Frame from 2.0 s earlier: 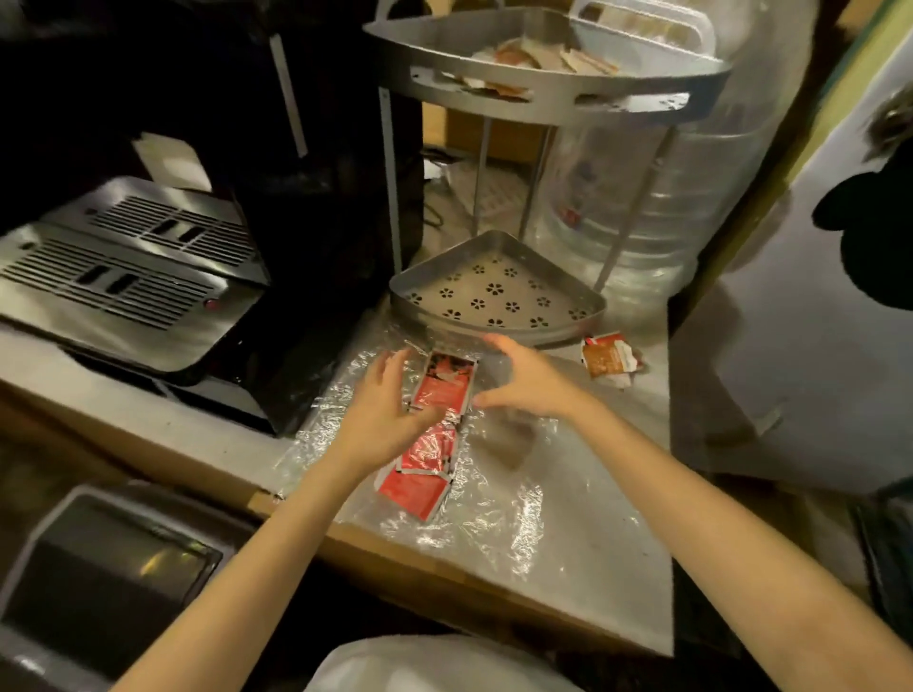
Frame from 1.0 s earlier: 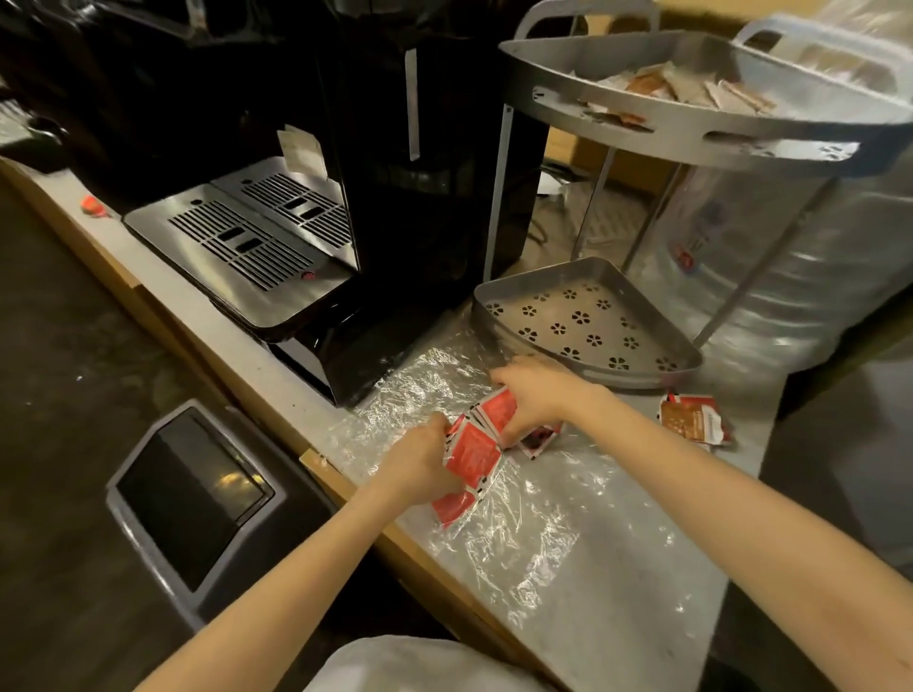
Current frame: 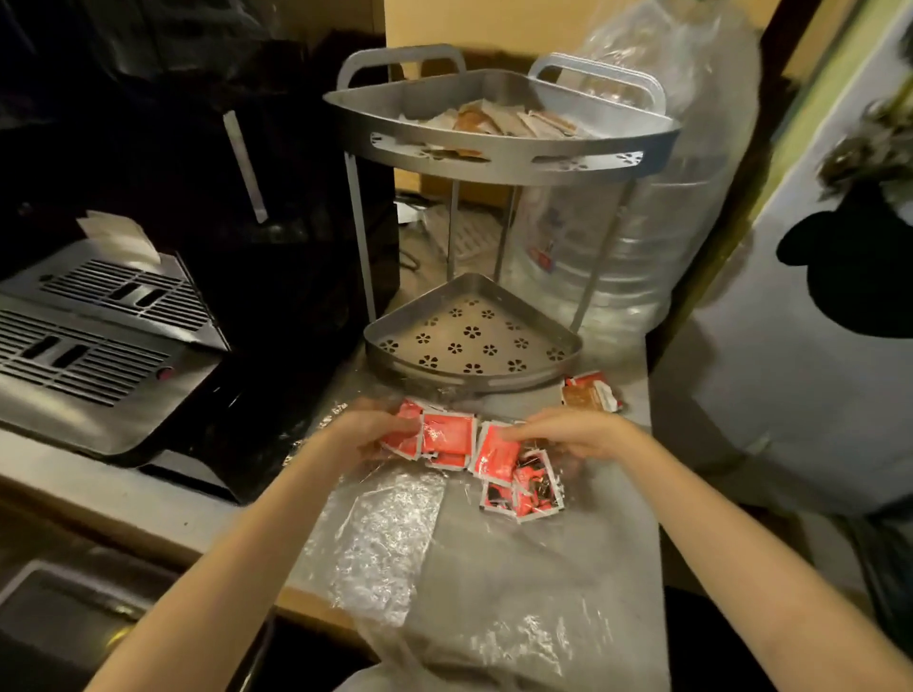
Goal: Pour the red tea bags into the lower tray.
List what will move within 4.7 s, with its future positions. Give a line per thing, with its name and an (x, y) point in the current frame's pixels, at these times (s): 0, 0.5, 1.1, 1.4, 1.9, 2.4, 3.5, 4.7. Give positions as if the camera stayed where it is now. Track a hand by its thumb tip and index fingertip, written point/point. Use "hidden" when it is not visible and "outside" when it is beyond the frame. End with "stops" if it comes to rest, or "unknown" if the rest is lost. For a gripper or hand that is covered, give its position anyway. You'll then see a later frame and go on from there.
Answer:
clear plastic bag: (485, 549) (483, 547) (472, 567) (462, 561) (480, 455) (514, 313) (493, 283) (485, 275)
bunch of red tea bags: (478, 449) (472, 449) (475, 459) (467, 454) (485, 399) (530, 264) (499, 282) (475, 286)
left hand: (431, 433)/(412, 425) (421, 437)/(415, 427) (424, 436)/(422, 429) (438, 438)/(426, 421) (470, 398)/(455, 379) (515, 281)/(510, 245) (474, 304)/(474, 269) (449, 248)/(447, 238)
right hand: (494, 435)/(497, 446) (552, 411)/(533, 450) (538, 436)/(521, 465) (494, 464)/(502, 466) (511, 415)/(510, 415) (561, 307)/(556, 272) (524, 314)/(526, 280) (527, 275)/(529, 261)

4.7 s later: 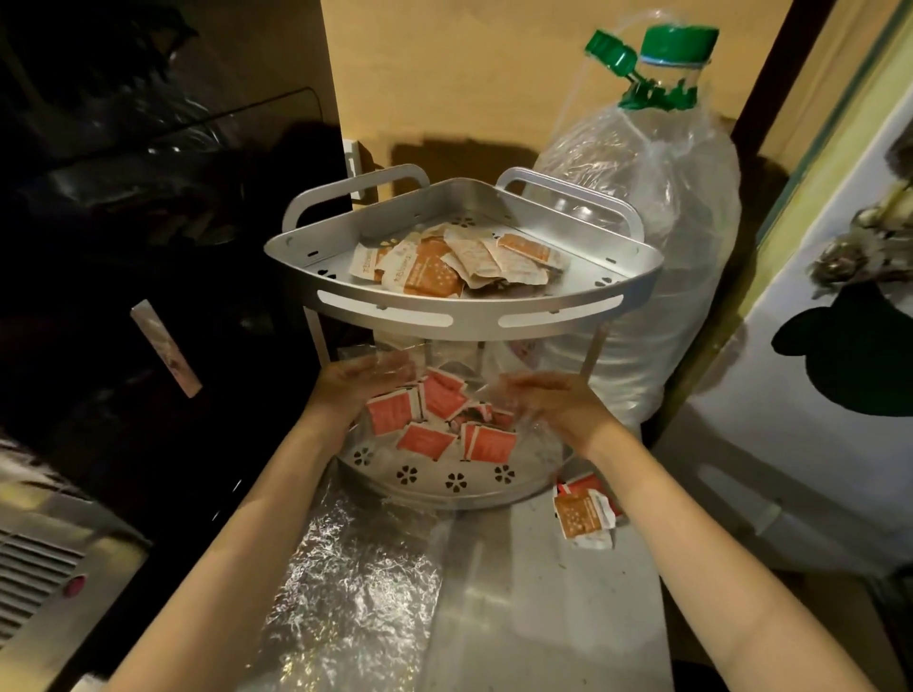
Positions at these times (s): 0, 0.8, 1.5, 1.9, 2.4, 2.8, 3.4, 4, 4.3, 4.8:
clear plastic bag: (454, 399) (461, 415) (454, 403) (447, 394) (447, 401) (457, 400) (455, 398) (458, 400) (474, 413) (534, 503)
bunch of red tea bags: (442, 418) (478, 448) (454, 432) (452, 428) (459, 450) (457, 450) stops
left hand: (413, 368)/(411, 354) (409, 438)/(406, 410) (396, 398)/(396, 396) (382, 373)/(375, 367) (420, 439)/(403, 396) (394, 425)/(400, 423) (389, 387)/(391, 378) (374, 375)/(388, 373) (349, 397)/(374, 377) (403, 476)/(426, 516)
right hand: (501, 391)/(502, 377) (528, 403)/(525, 389) (521, 420)/(521, 407) (524, 399)/(520, 385) (520, 405)/(520, 391) (521, 432)/(527, 393) (543, 403)/(538, 395) (563, 394)/(562, 377) (594, 416)/(595, 392) (711, 533)/(698, 508)

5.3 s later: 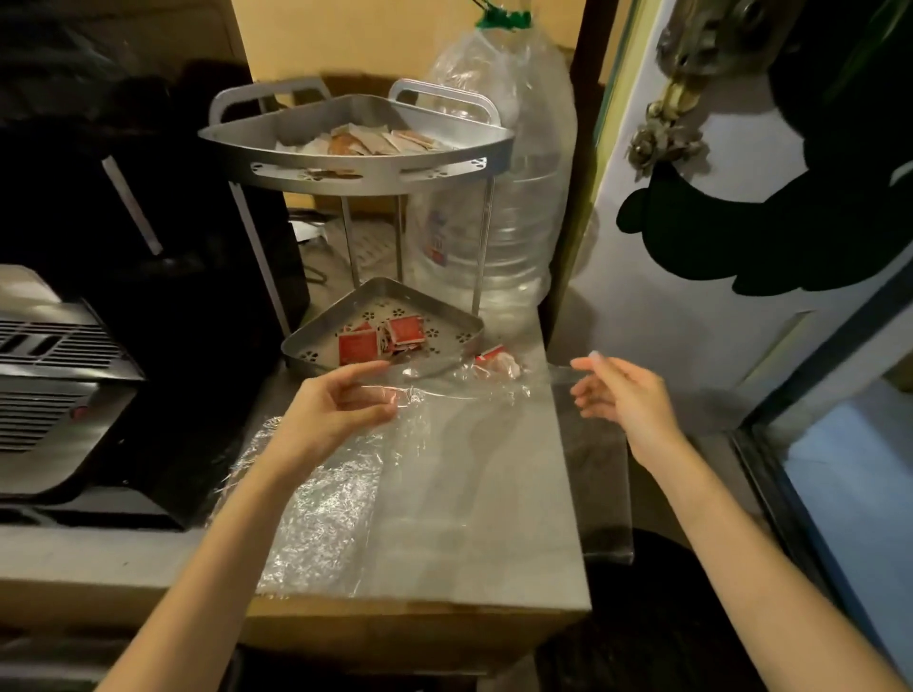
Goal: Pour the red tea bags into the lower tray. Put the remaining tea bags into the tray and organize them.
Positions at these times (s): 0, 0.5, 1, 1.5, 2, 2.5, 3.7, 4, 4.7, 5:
clear plastic bag: (492, 442) (478, 438) (435, 395) (311, 463) (284, 489) (293, 478) (338, 394) stops
brown and white packets: (498, 367) (498, 367) (498, 367) (498, 367) (498, 367) (498, 367) (505, 371) (503, 375) (503, 351) (512, 257)
left hand: (398, 412)/(393, 362) (355, 376)/(345, 364) (314, 442)/(314, 407) (327, 420)/(303, 369) (314, 446)/(298, 409) (321, 448)/(305, 411) (503, 380)/(494, 346) (501, 382)/(492, 357) (513, 358)/(504, 337) (532, 263)/(519, 244)
right hand: (590, 355)/(571, 362) (555, 361)/(562, 353) (475, 275)/(456, 252) (312, 342)/(296, 323) (309, 433)/(312, 420) (323, 445)/(333, 408) (514, 385)/(526, 367) (512, 380)/(524, 376) (513, 344)/(517, 338) (525, 234)/(520, 233)

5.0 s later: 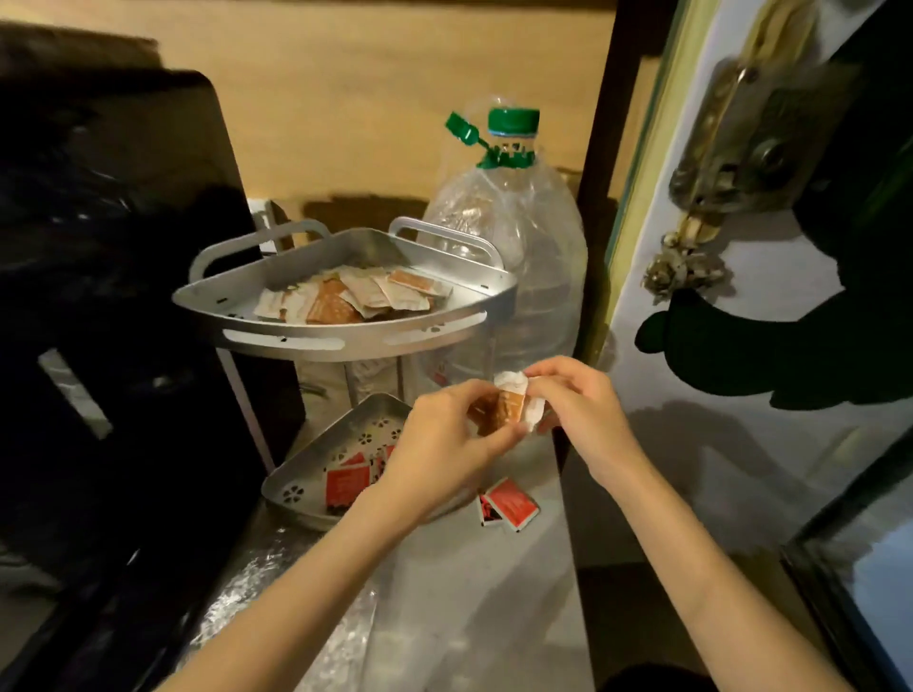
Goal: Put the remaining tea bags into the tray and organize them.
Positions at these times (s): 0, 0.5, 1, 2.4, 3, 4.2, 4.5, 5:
clear plastic bag: (292, 621) (292, 621) (292, 621) (292, 621) (292, 621) (292, 621) (292, 621) outside
crinkled clear plastic bag: (285, 625) (285, 625) (285, 625) (285, 625) (285, 625) (285, 625) (285, 625) outside
brown and white packets: (506, 405) (393, 265) (400, 276) (357, 285) stops
small stack of red tea bags: (509, 504) (509, 504) (509, 504) (505, 493) (484, 485) (413, 461) stops
left hand: (529, 424)/(514, 392) (391, 265)/(377, 242) (381, 253)/(374, 251) (487, 518)/(486, 485) (472, 495)/(468, 468) (334, 468)/(321, 442) (247, 584)/(235, 545) (223, 671)/(217, 638)
right hand: (521, 379)/(515, 380) (415, 255)/(410, 245) (426, 260)/(410, 238) (492, 501)/(504, 468) (480, 482)/(475, 453) (401, 468)/(392, 445) (368, 578)/(390, 550) (341, 631)/(352, 597)

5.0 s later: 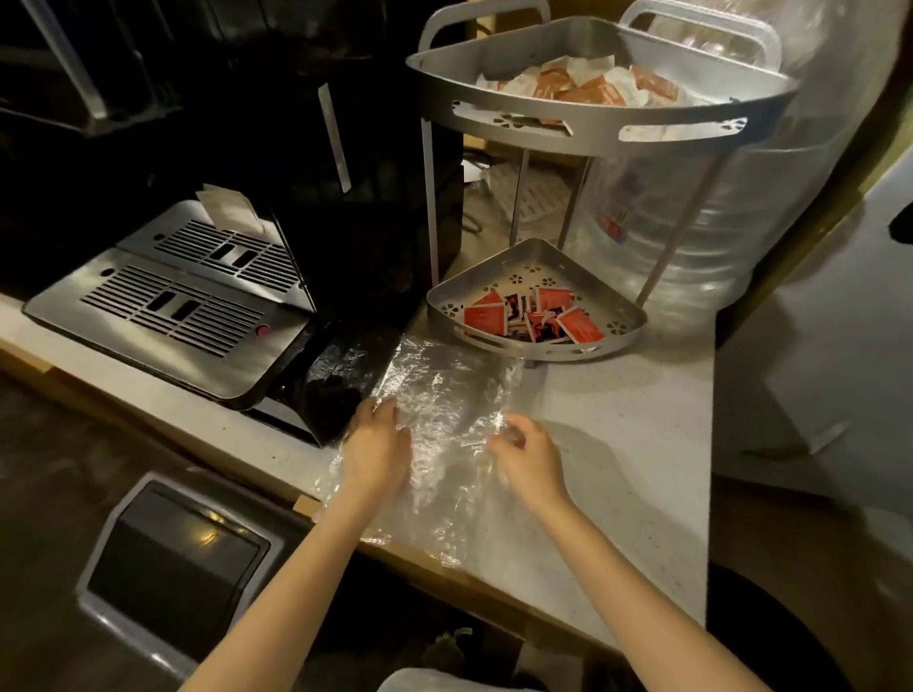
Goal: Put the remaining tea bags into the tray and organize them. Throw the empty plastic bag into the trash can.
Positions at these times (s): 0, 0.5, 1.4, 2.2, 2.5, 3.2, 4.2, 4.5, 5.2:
clear plastic bag: (435, 449) (488, 447) (606, 463) (629, 456) (635, 461) (688, 526) (38, 656) outside (108, 594)
crinkled clear plastic bag: (429, 455) (482, 453) (600, 470) (625, 462) (633, 467) (687, 532) (35, 661) outside (107, 597)
black trash can swing lid: (174, 568) (174, 568) (174, 568) (174, 568) (174, 568) (174, 568) (174, 568) (174, 568) (200, 544)
left hand: (398, 430)/(393, 408) (435, 418)/(403, 401) (485, 386)/(500, 367) (547, 398)/(542, 376) (554, 396)/(553, 382) (616, 485)/(581, 430) (154, 620)/(145, 584) (75, 644)/(86, 607) (125, 643)/(128, 631)
right hand: (491, 433)/(499, 414) (531, 430)/(525, 425) (654, 404)/(645, 380) (635, 425)/(631, 379) (655, 423)/(625, 352) (624, 416)/(605, 418) (200, 580)/(188, 543) (139, 605)/(144, 554) (181, 605)/(182, 595)

